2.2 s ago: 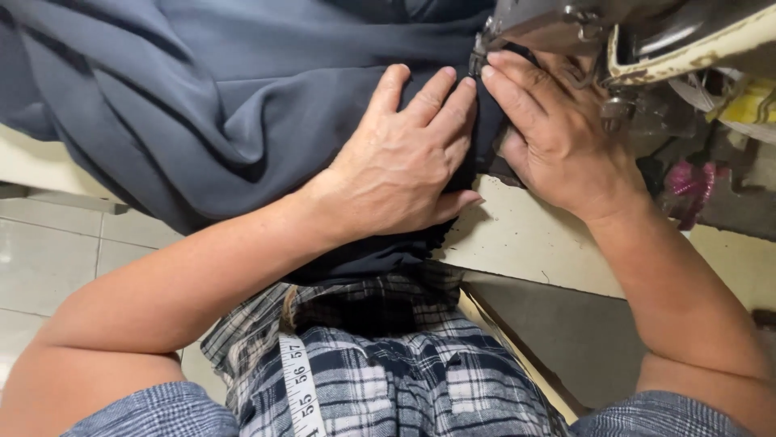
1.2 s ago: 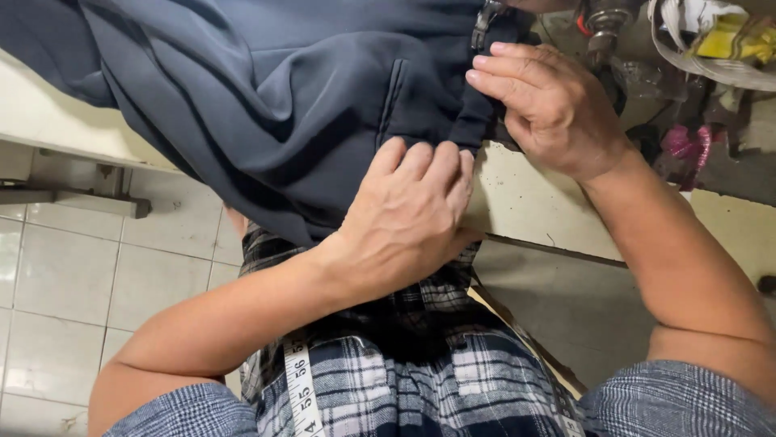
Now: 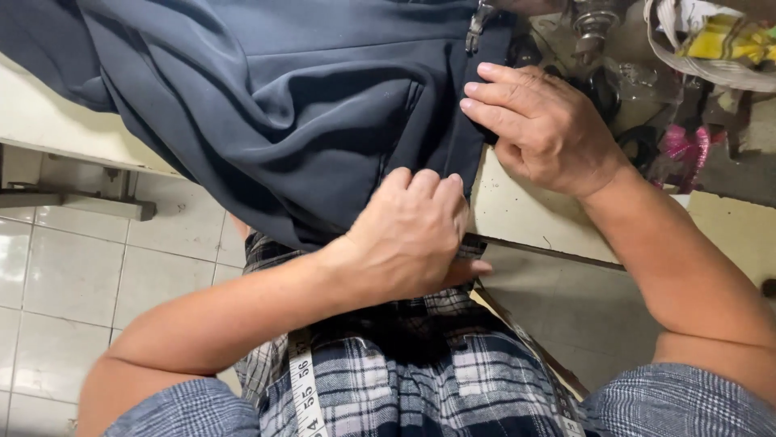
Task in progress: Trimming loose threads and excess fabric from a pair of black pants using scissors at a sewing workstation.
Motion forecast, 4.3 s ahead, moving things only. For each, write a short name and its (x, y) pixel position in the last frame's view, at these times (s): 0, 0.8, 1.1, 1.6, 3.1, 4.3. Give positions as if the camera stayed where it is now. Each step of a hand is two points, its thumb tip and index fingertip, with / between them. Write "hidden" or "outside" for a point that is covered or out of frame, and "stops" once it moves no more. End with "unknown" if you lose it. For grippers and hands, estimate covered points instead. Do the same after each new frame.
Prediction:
black pants with elastic waistband: (297, 103) (290, 90) (295, 92) (293, 94) (288, 79) (293, 92)
left hand: (495, 271)/(446, 220) (446, 137)/(443, 118) (445, 136)/(444, 113) (445, 135)/(447, 109) (446, 94)/(445, 76) (470, 198)/(455, 213)
right hand: (511, 114)/(464, 104) (498, 133)/(467, 104) (498, 137)/(466, 103) (496, 132)/(467, 98) (508, 100)/(474, 68) (519, 105)/(471, 72)

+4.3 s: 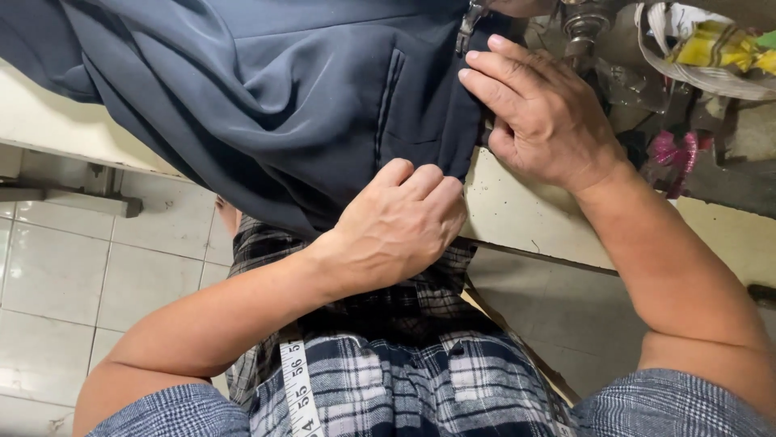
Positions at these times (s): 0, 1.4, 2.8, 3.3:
black pants with elastic waistband: (279, 91) (280, 86) (276, 76) (275, 73)
left hand: (459, 202)/(444, 217) (446, 134)/(437, 99) (435, 103)/(448, 58) (434, 96)/(450, 49)
right hand: (509, 108)/(462, 74) (484, 121)/(460, 95) (501, 120)/(465, 76) (506, 114)/(468, 72)

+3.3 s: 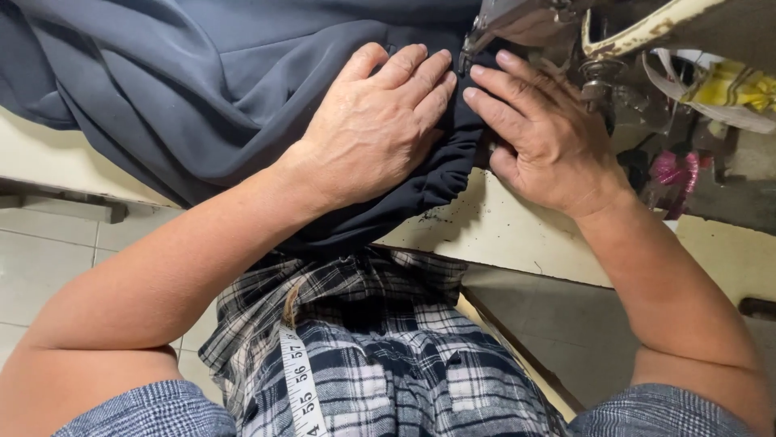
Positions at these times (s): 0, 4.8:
black pants with elastic waistband: (267, 97) (18, 159)
left hand: (434, 121)/(450, 72) (275, 158)/(270, 103)

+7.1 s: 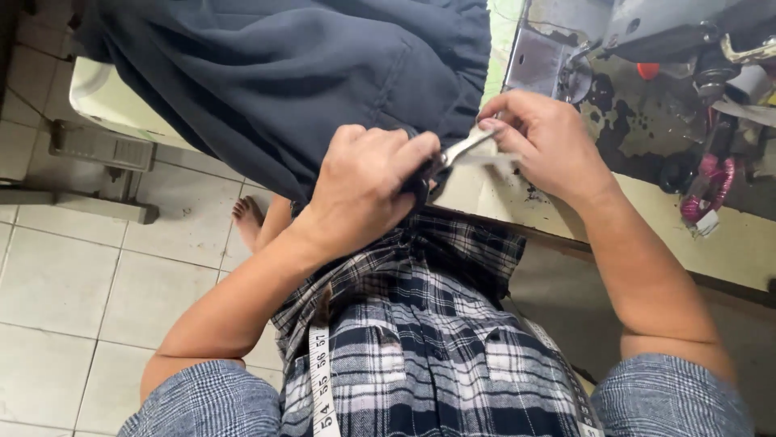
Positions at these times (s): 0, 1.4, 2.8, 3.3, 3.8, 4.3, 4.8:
black pants with elastic waistband: (297, 85) (324, 91) (282, 22) outside outside (339, 15) (358, 12)
black-handled scissors: (441, 161) (433, 208) outside outside (406, 27) (467, 62) (497, 111)
left hand: (414, 174)/(428, 152) (422, 199)/(437, 178) outside outside (448, 56)/(420, 24) (483, 86)/(471, 96) (490, 147)/(490, 151)
right hand: (486, 127)/(484, 118) (498, 112)/(473, 60) (499, 66)/(474, 59) (510, 60)/(519, 33) (497, 53)/(533, 17) (501, 50)/(500, 53) (535, 32)/(535, 42)

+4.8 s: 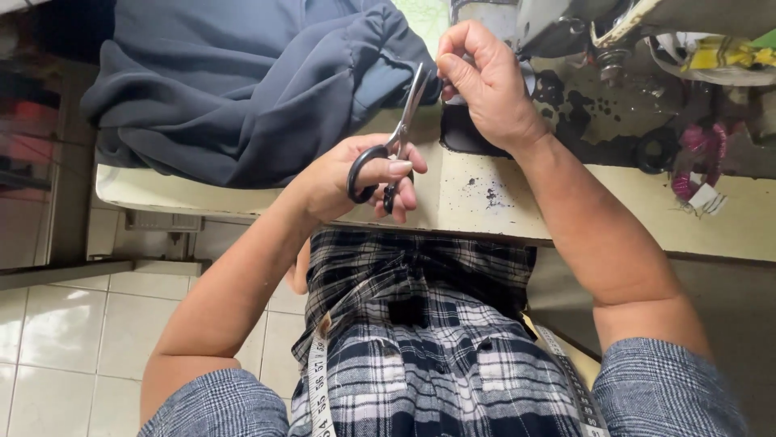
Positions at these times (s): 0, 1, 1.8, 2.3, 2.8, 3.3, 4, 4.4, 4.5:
black pants with elastic waistband: (261, 85) (285, 118) (241, 149) (241, 154) (246, 150) (306, 174) (225, 152) stops
black-handled scissors: (400, 136) (146, 100) (361, 158) (378, 151) (398, 148) (336, 101) (315, 123) (311, 128) (322, 143)
left hand: (409, 168)/(421, 169) (242, 137)/(206, 70) (316, 170)/(324, 168) (336, 152)/(340, 167) (356, 152)/(365, 165) (311, 132)/(319, 111) (336, 162)/(324, 124) (337, 158)/(315, 117) (336, 166)/(329, 136)
right hand: (439, 56)/(442, 64) (402, 129)/(395, 101) (420, 177)/(453, 142) (412, 164)/(459, 146) (418, 170)/(460, 144) (413, 182)/(410, 157) (386, 65)/(395, 67) (566, 152)/(583, 162) (564, 168)/(585, 167)

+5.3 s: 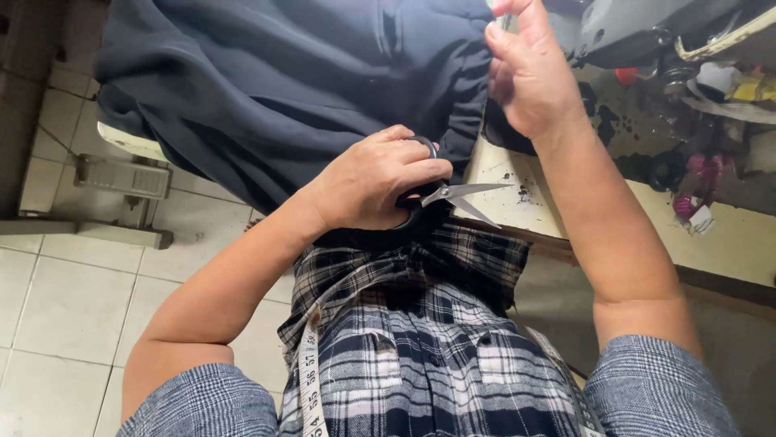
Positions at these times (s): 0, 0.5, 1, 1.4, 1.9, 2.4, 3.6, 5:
black pants with elastic waistband: (297, 97) (300, 99) (308, 106) (286, 115) (286, 115) (286, 115) (286, 115) (289, 91)
black-handled scissors: (444, 192) (395, 71) (415, 79) (420, 83) (409, 85) (390, 86) (412, 93) (408, 180)
left hand: (411, 194)/(442, 175) (430, 113)/(416, 59) (437, 115)/(422, 68) (441, 120)/(426, 76) (435, 124)/(420, 81) (369, 119)/(386, 85) (357, 74)/(383, 80) (396, 166)/(403, 163)
right hand: (484, 30)/(496, 18) (453, 86)/(470, 37) (461, 78)/(475, 61) (486, 70)/(490, 76) (497, 78)/(502, 80) (493, 88)/(478, 101) (494, 80)/(478, 95) (533, 108)/(531, 113)

